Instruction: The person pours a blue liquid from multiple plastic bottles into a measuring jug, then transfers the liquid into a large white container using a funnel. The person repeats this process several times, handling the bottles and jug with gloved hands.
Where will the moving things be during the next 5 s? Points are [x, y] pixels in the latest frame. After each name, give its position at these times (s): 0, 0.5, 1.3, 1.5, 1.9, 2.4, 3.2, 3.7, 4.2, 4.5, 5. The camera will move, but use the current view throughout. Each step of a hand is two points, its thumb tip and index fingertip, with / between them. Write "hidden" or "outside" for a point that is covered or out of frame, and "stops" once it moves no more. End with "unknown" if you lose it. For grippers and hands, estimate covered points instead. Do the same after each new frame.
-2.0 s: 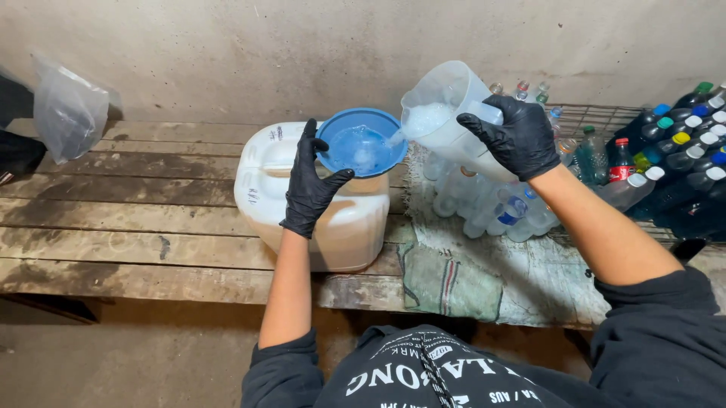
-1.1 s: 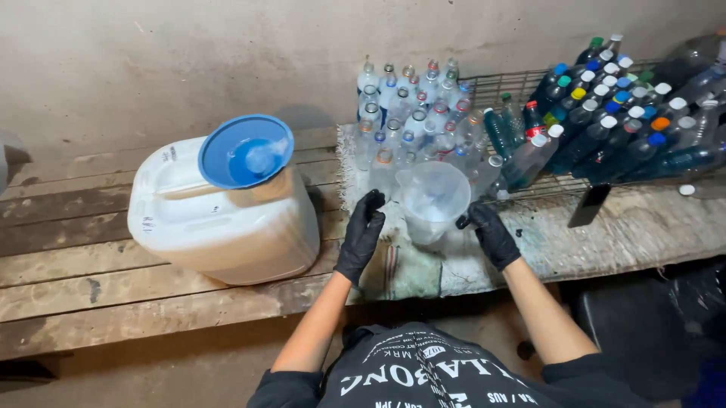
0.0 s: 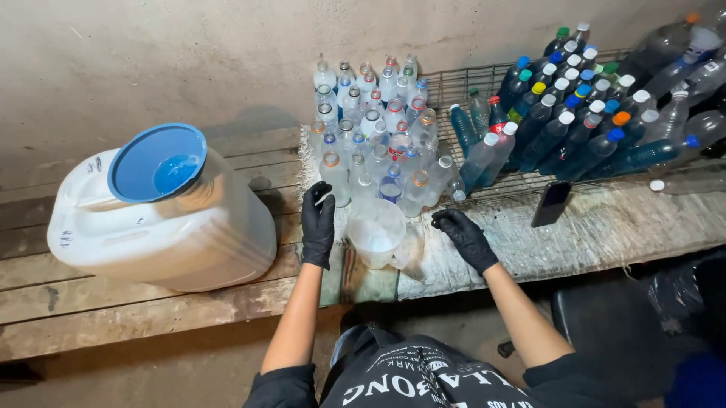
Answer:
clear bottle with yellow-lettered label: hidden hidden [366, 122] [368, 121] [368, 107] [350, 55] [305, 240] [317, 260] [318, 263] [317, 262] [317, 244]
clear bottle with red neck ring: hidden hidden [396, 125] [396, 125] [395, 103] [417, 53] [440, 237] [430, 263] [434, 262] [436, 261] [458, 222]
left hand: [331, 196]/[322, 183] [355, 127]/[351, 118] [376, 123]/[377, 114] [374, 114]/[371, 110] [372, 106]/[374, 92] [353, 41]/outside [312, 228]/[292, 203] [325, 255]/[312, 234] [341, 270]/[313, 245] [342, 265]/[307, 244] [322, 251]/[313, 222]
right hand: [437, 218]/[432, 215] [410, 141]/[414, 134] [392, 121]/[395, 106] [392, 121]/[395, 106] [393, 90]/[401, 75] [424, 30]/outside [439, 228]/[453, 201] [429, 255]/[442, 235] [413, 271]/[437, 243] [416, 272]/[436, 244] [440, 233]/[452, 197]

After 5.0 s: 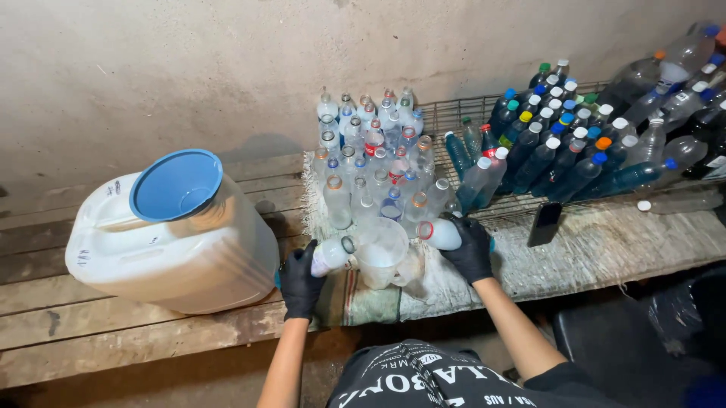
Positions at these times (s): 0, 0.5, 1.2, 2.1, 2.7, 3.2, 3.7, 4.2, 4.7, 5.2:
clear bottle with yellow-lettered label: [319, 260] [313, 249] [312, 245] [316, 231] [318, 231] [319, 178] [347, 116] [363, 123] [367, 131] [359, 139]
clear bottle with red neck ring: [454, 237] [449, 226] [448, 221] [445, 213] [440, 226] [453, 201] [422, 120] [397, 116] [392, 126] [385, 134]
left hand: [323, 266]/[315, 238] [307, 247]/[325, 228] [311, 238]/[327, 227] [323, 227]/[339, 218] [320, 231]/[335, 213] [336, 201]/[309, 162] [363, 132]/[331, 101] [375, 137]/[356, 113] [376, 145]/[362, 120] [367, 132]/[356, 118]
right hand: [437, 248]/[447, 213] [423, 221]/[437, 212] [414, 216]/[434, 209] [430, 216]/[411, 204] [428, 231]/[418, 208] [424, 210]/[458, 183] [409, 140]/[435, 113] [384, 131]/[402, 104] [382, 143]/[398, 110] [381, 130]/[386, 112]

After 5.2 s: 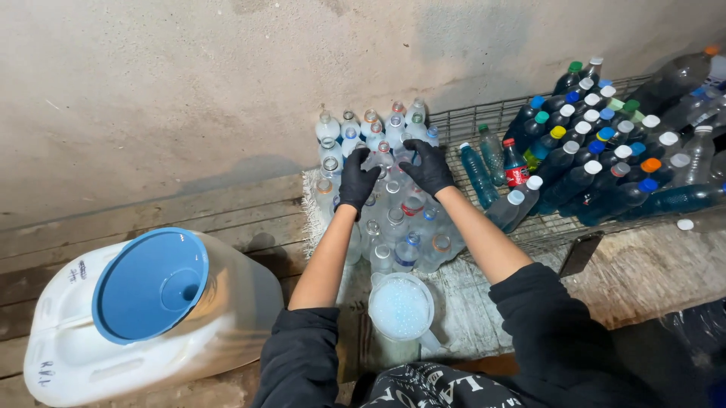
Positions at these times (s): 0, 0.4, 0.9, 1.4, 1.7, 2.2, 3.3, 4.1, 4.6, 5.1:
clear bottle with pale neck: [328, 128] [328, 128] [335, 128] [335, 128] [330, 125] [311, 97] [339, 354] [333, 349] [334, 346] [320, 346]
clear bottle with blue neck ring: [351, 143] [351, 143] [356, 141] [358, 145] [352, 138] [364, 103] [474, 341] [464, 345] [467, 332] [495, 303]
left hand: [381, 165]/[368, 148] [334, 136]/[322, 125] [339, 124]/[324, 108] [329, 120]/[322, 116] [325, 110]/[316, 104] [304, 71]/[294, 60] [342, 339]/[333, 323] [356, 347]/[316, 323] [360, 348]/[321, 328] [327, 337]/[326, 312]
right hand: [398, 163]/[404, 141] [369, 144]/[371, 129] [348, 139]/[354, 128] [350, 141]/[355, 135] [346, 127]/[351, 116] [362, 68]/[369, 58] [477, 322]/[487, 308] [444, 346]/[463, 319] [445, 334]/[472, 306] [480, 304]/[477, 280]

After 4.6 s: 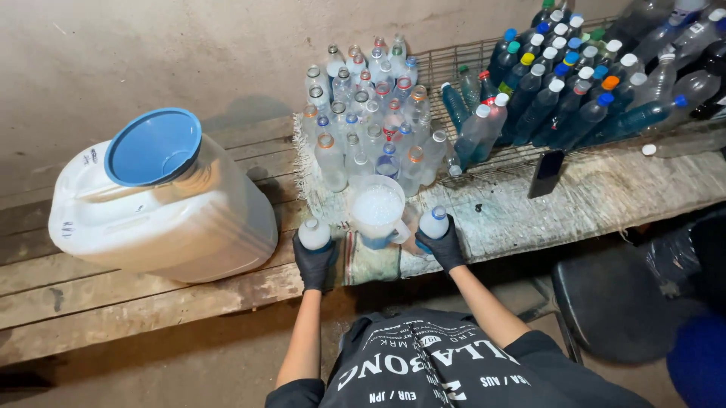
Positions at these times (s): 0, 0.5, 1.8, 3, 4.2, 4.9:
clear bottle with pale neck: [314, 237] [299, 224] [294, 204] [293, 190] [294, 172] [285, 164]
clear bottle with blue neck ring: [432, 228] [450, 185] [444, 161] [449, 137] [446, 118] [443, 113]
left hand: [338, 241]/[303, 225] [306, 223]/[304, 197] [309, 192]/[325, 180] [311, 182]/[329, 171] [313, 168]/[333, 156] [306, 157]/[328, 148]
right hand: [413, 230]/[439, 210] [440, 192]/[435, 167] [437, 159]/[413, 156] [432, 137]/[412, 140] [431, 122]/[406, 123] [426, 116]/[403, 117]

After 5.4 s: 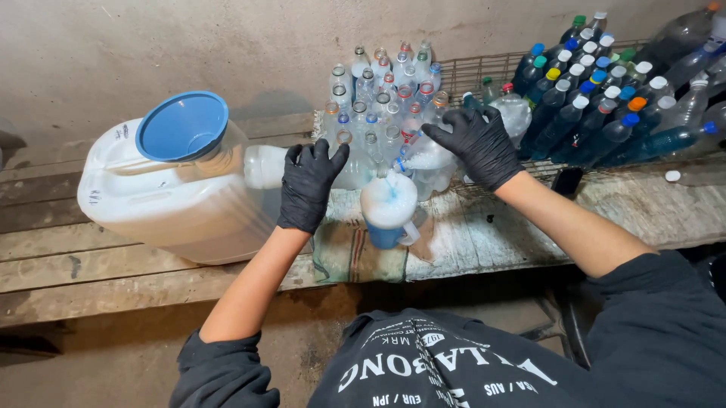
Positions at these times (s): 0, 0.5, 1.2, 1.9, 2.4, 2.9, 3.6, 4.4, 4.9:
translucent measuring jug: [389, 210] [389, 210] [389, 210] [389, 210] [389, 210] [389, 210] [389, 210] [390, 219] [377, 194]
clear bottle with pale neck: [306, 169] [324, 133] [313, 33] [334, 50] [345, 47] [340, 67] stops
clear bottle with blue neck ring: [465, 136] [438, 121] [373, 29] [367, 71] [365, 81] [365, 81] hidden hidden hidden
left hand: [321, 160]/[344, 147] [343, 158]/[307, 116] [331, 44]/[295, 26] [354, 62]/[322, 43] [358, 66]/[333, 42] [346, 74]/[325, 60] [345, 166]/[348, 163] [349, 179]/[375, 177] [313, 159]/[339, 151]
right hand: [452, 143]/[430, 128] [420, 150]/[433, 108] [368, 49]/[385, 12] [361, 82]/[377, 50] [365, 76]/[377, 54] [369, 69]/[378, 49] [440, 213]/[443, 203] [394, 232]/[402, 224] [408, 200]/[407, 202]

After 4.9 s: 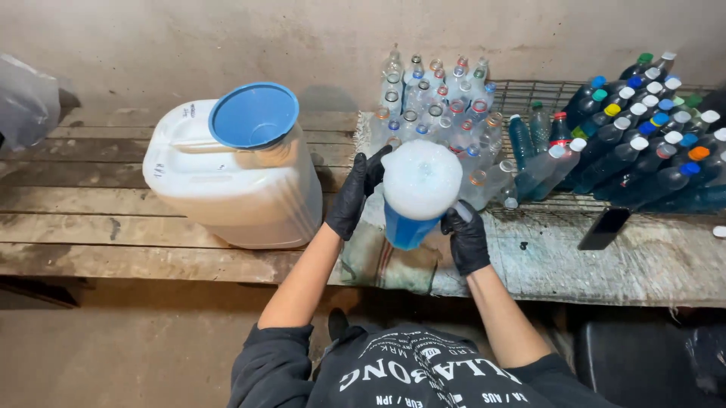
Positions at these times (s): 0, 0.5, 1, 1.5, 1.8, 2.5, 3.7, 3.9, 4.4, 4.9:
translucent measuring jug: [419, 194] [375, 144] [320, 131] [311, 131] [334, 132] [345, 122] [324, 100] [321, 98] stops
left hand: [362, 150]/[388, 146] [233, 137]/[192, 99] [261, 155]/[224, 99] [261, 158]/[222, 100] [262, 158]/[223, 100] [265, 157]/[221, 100] [270, 165]/[222, 103] [273, 164]/[224, 104] [271, 164]/[222, 103] [264, 165]/[231, 121]
right hand: [446, 205]/[444, 207] [424, 138]/[426, 140] [368, 105]/[378, 112] [361, 96]/[368, 103] [378, 98]/[387, 105] [372, 88]/[386, 91] [333, 73]/[352, 76] [331, 69]/[353, 76] [331, 63]/[354, 68] [338, 58]/[363, 68]

